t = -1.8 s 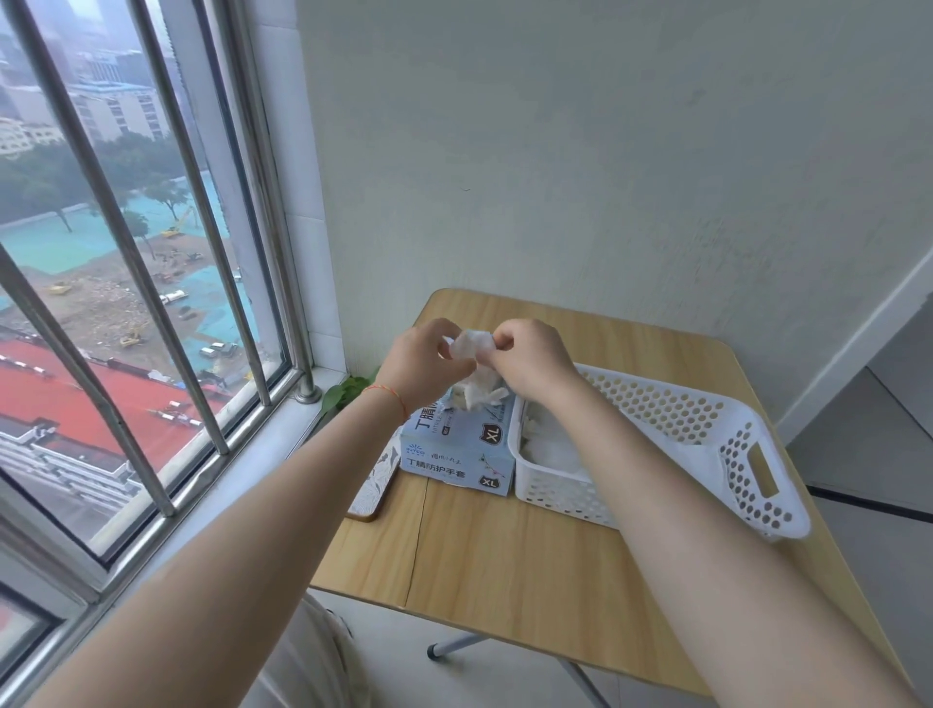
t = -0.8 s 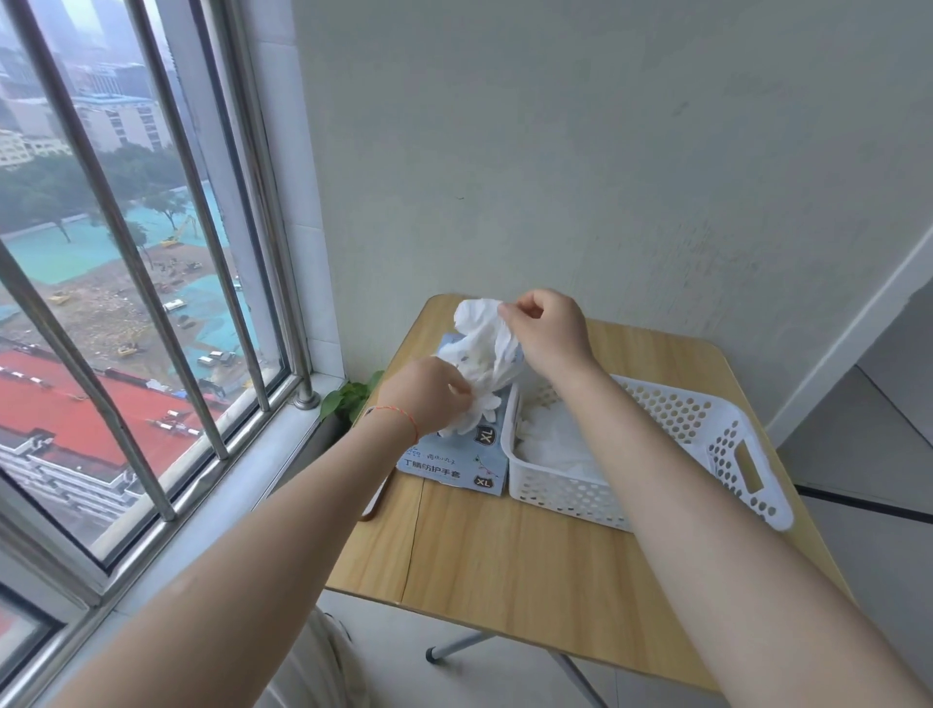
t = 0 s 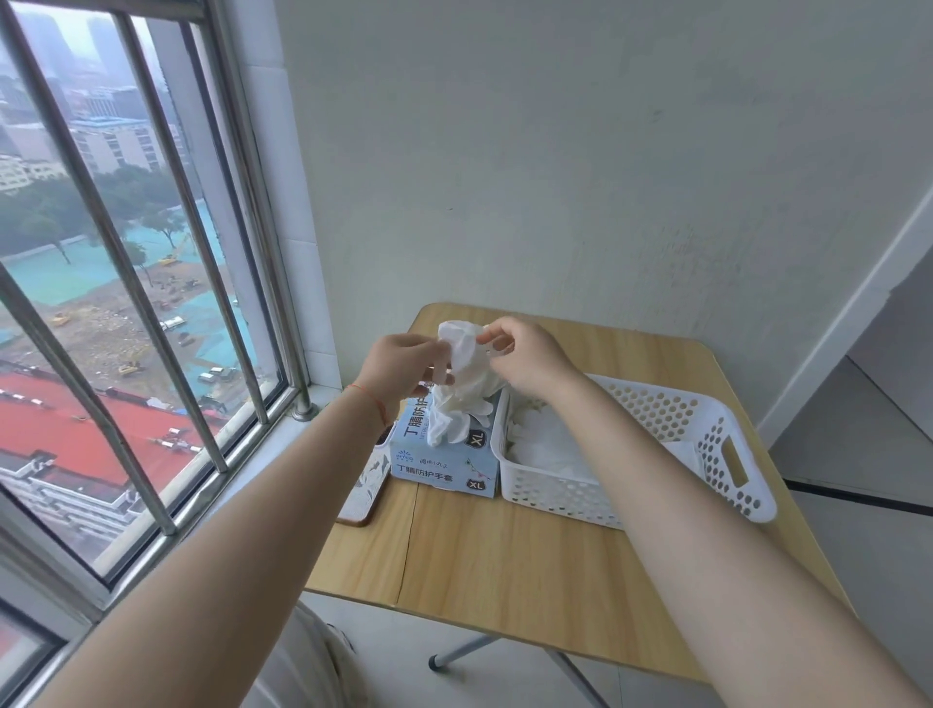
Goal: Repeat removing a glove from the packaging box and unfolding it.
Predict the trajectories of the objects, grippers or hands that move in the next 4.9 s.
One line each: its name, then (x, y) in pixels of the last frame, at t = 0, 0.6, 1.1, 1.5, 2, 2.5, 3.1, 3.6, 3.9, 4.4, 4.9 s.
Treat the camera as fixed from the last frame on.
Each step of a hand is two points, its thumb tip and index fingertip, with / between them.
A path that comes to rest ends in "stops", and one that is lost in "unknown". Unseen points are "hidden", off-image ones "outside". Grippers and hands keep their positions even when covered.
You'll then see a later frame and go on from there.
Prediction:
white disposable glove: (462, 365) (462, 368) (468, 370) (469, 371) (520, 346) (500, 378) (498, 361) (472, 390) (471, 404) (455, 382) (559, 427)
left hand: (441, 360)/(448, 367) (423, 353)/(416, 348) (421, 344)/(423, 340) (403, 346)/(409, 341) (462, 364)/(447, 385) (511, 340)/(508, 341) (435, 376)/(448, 374) (469, 368)/(470, 363) (468, 397)/(475, 408) (432, 345)/(415, 348) (570, 383)/(569, 370)
right hand: (493, 361)/(479, 342) (491, 338)/(492, 331) (473, 346)/(496, 342) (546, 309)/(554, 313) (543, 258)/(549, 269) (498, 309)/(501, 299) (516, 314)/(526, 302) (507, 344)/(507, 330) (507, 306)/(509, 302) (525, 350)/(529, 352) (656, 420)/(641, 422)

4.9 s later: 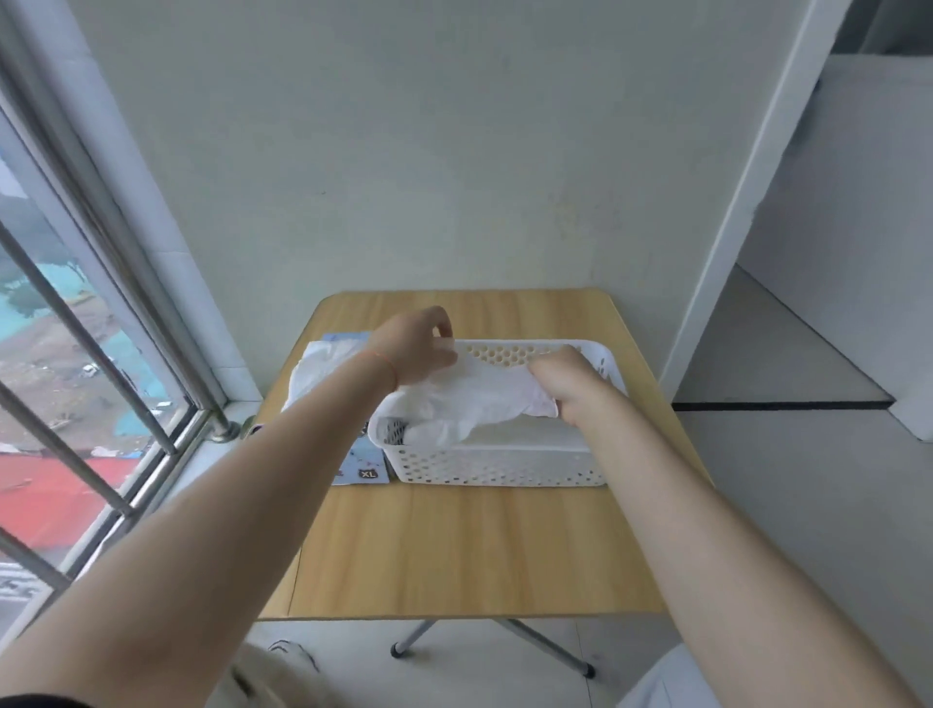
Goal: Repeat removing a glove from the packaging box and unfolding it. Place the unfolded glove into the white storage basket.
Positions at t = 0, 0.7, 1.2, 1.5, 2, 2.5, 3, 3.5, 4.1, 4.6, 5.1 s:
white disposable glove: (466, 397) (513, 409) (505, 407) (491, 406) (440, 420) (440, 420) (440, 420) (440, 420) (440, 420) (440, 420) hidden
white disposable glove: hidden hidden hidden hidden hidden (369, 378) (369, 320) (352, 338) (429, 370) (393, 345) (463, 395)
left hand: (450, 352)/(448, 340) (465, 431)/(469, 389) (426, 410)/(425, 414) (414, 375)/(422, 382) (447, 371)/(459, 370) (323, 360)/(315, 362) (296, 287)/(291, 297) (252, 288)/(231, 307) (355, 355)/(375, 345) (310, 338)/(326, 347) (440, 359)/(425, 367)
right hand: (537, 373)/(528, 377) (579, 384)/(574, 331) (576, 395)/(565, 360) (539, 419)/(539, 407) (509, 389)/(511, 380) (356, 352)/(354, 349) (345, 272)/(349, 287) (346, 333)/(357, 327) (318, 271)/(344, 280) (397, 283)/(391, 287) (530, 375)/(515, 371)

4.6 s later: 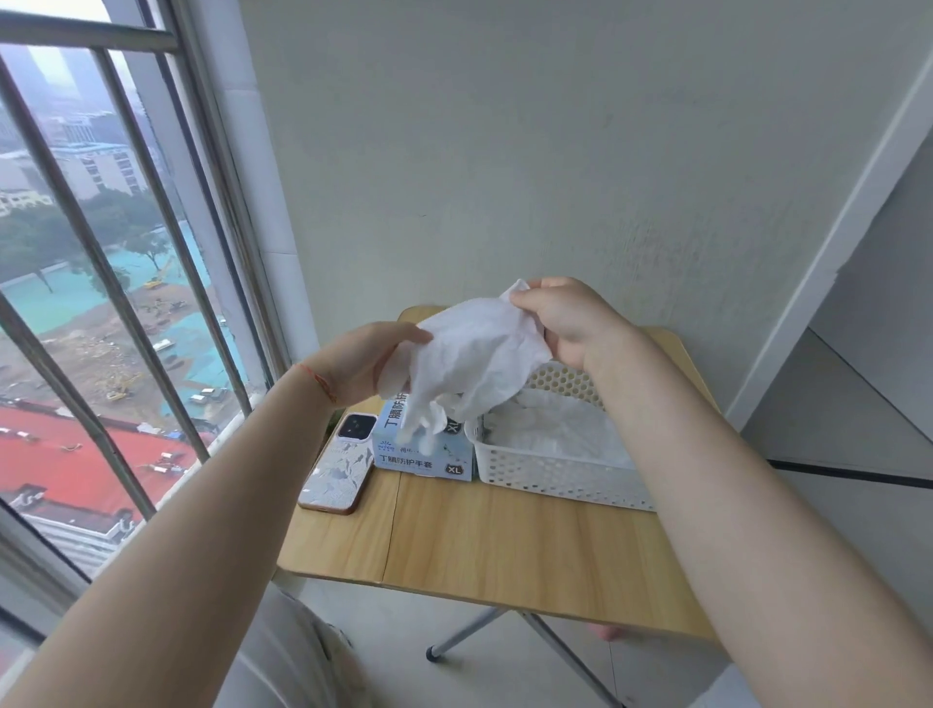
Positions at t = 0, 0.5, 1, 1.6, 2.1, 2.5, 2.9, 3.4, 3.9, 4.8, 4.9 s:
white disposable glove: (469, 358) (532, 413) (547, 429) (537, 414) (559, 427) (567, 434) (529, 433) stops
white disposable glove: hidden hidden hidden hidden hidden hidden hidden (440, 379) (438, 380) (444, 347) (439, 348)
left hand: (435, 340)/(445, 350) (530, 374)/(515, 380) (541, 371)/(558, 364) (502, 388)/(519, 381) (505, 429)/(510, 419) (556, 402)/(555, 401) (532, 376)/(524, 387) (432, 374)/(423, 365) (424, 356)/(422, 358) (425, 306)/(421, 316) (423, 296)/(423, 304)
right hand: (512, 302)/(510, 304) (613, 399)/(598, 395) (637, 402)/(651, 381) (612, 386)/(600, 377) (647, 416)/(650, 386) (655, 431)/(649, 373) (634, 396)/(628, 374) (455, 362)/(459, 351) (464, 369)/(451, 356) (443, 287)/(454, 288) (440, 323)/(454, 311)

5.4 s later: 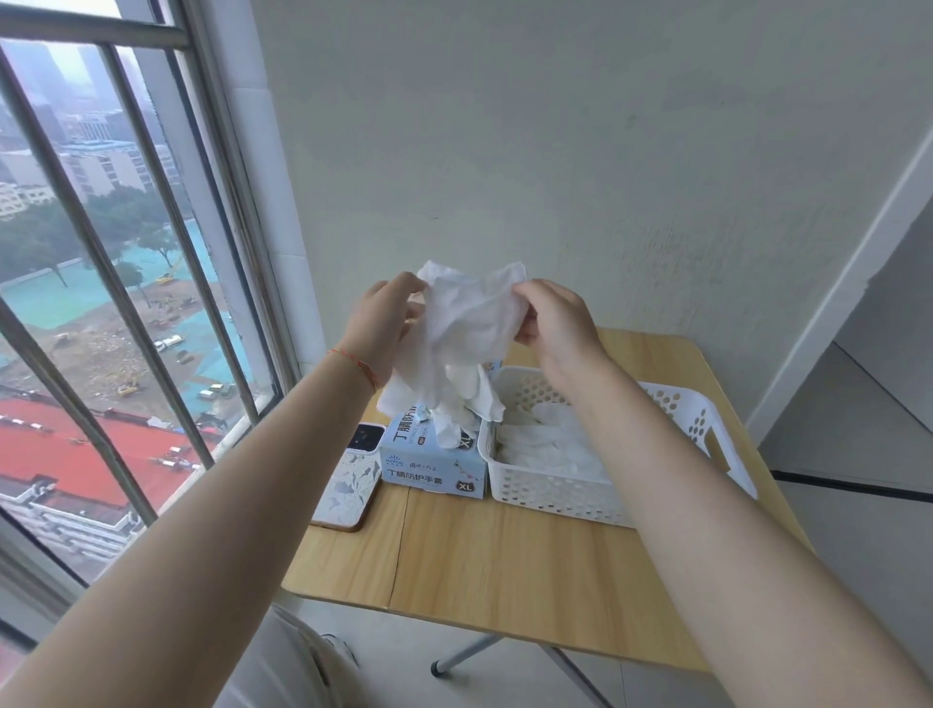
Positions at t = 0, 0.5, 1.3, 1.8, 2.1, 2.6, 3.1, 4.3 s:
white disposable glove: (458, 333) (569, 415) (618, 399) (622, 434) (649, 443) (644, 449) (632, 440) (560, 450)
left hand: (423, 287)/(422, 295) (497, 346)/(494, 393) (525, 374)/(531, 388) (550, 381)/(543, 387) (556, 407)/(554, 397) (533, 397)/(539, 393) (546, 408)/(551, 382) (407, 340)/(408, 351)
right hand: (511, 294)/(516, 304) (552, 332)/(582, 330) (604, 315)/(627, 320) (637, 405)/(625, 408) (671, 408)/(660, 423) (684, 430)/(674, 414) (650, 407)/(657, 383) (476, 369)/(469, 372)

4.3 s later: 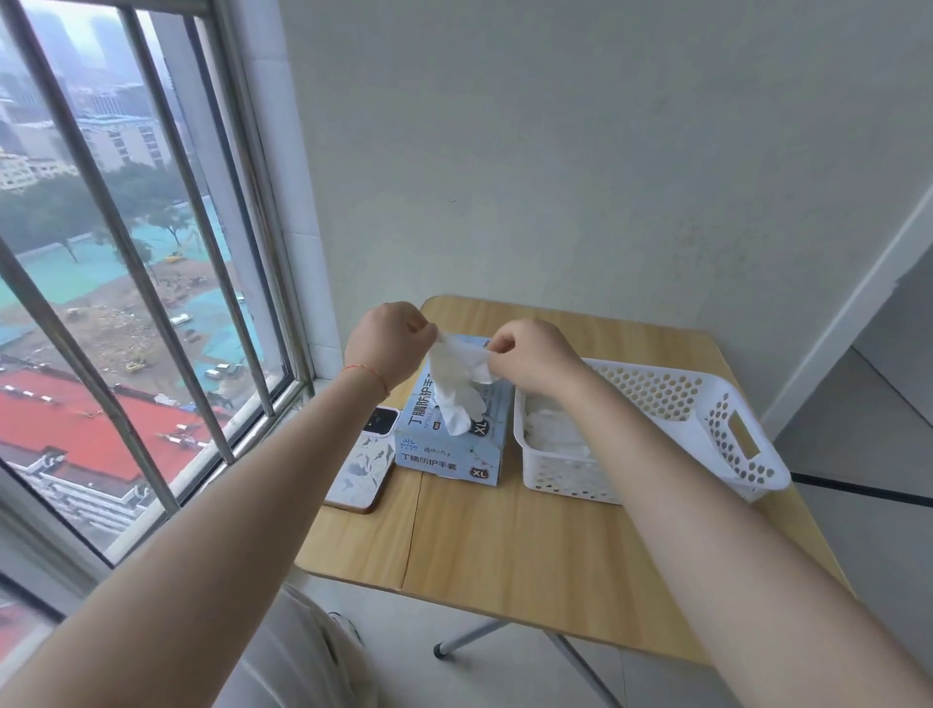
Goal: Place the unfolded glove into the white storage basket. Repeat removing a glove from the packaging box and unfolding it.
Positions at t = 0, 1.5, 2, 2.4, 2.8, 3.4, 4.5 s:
white disposable glove: (458, 374) (490, 319) (518, 358) (551, 390) (631, 423) (667, 434) (639, 438)
left hand: (426, 325)/(427, 336) (494, 235)/(506, 267) (478, 334)/(485, 339) (520, 343)/(520, 359) (585, 372)/(590, 377) (638, 461)/(629, 420) (606, 449)/(591, 406)
right hand: (496, 357)/(489, 359) (527, 228)/(531, 230) (559, 249)/(566, 257) (629, 357)/(603, 328) (673, 392)/(674, 394) (697, 407)/(680, 401) (620, 424)/(634, 395)

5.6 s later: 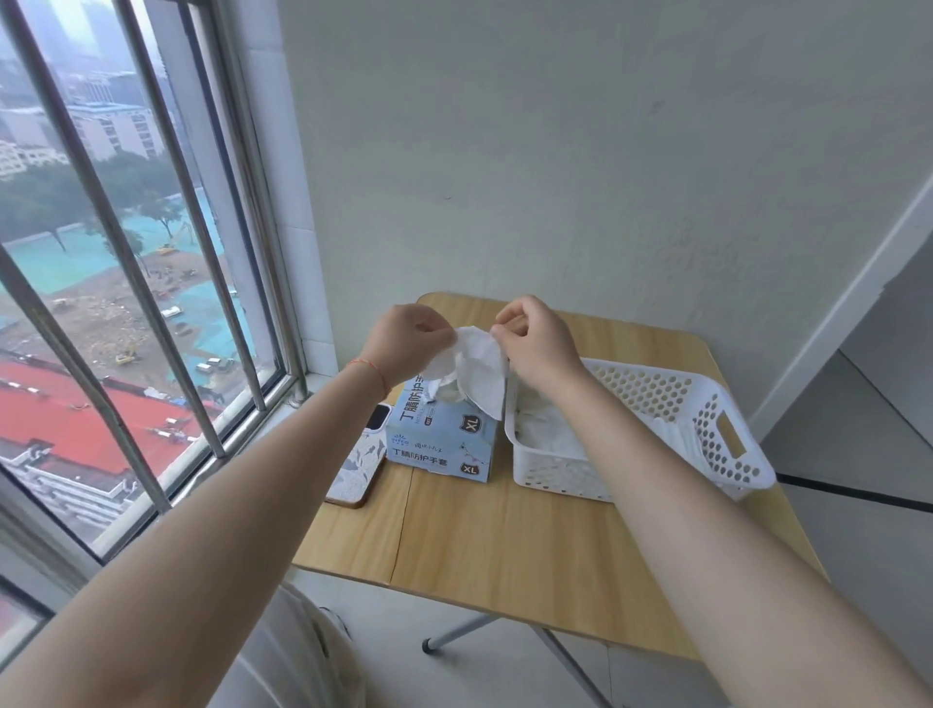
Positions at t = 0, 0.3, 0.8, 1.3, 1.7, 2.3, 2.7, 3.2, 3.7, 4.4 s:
white disposable glove: (472, 366) (456, 352) (482, 363) (494, 350) (467, 357) (569, 406) (592, 426) (606, 428) (595, 426) (594, 433)
left hand: (447, 331)/(451, 337) (439, 298)/(442, 312) (472, 305)/(479, 312) (499, 336)/(488, 347) (448, 325)/(449, 339) (575, 364)/(554, 377) (589, 385)/(598, 370) (613, 411)/(602, 405) (593, 387)/(591, 384) (592, 456)/(584, 410)
right hand: (492, 322)/(500, 323) (463, 382)/(480, 361) (504, 296)/(510, 304) (541, 273)/(571, 281) (533, 301)/(538, 302) (657, 389)/(641, 386) (689, 409)/(693, 384) (693, 421)/(684, 393) (685, 404)/(674, 384) (624, 466)/(624, 420)

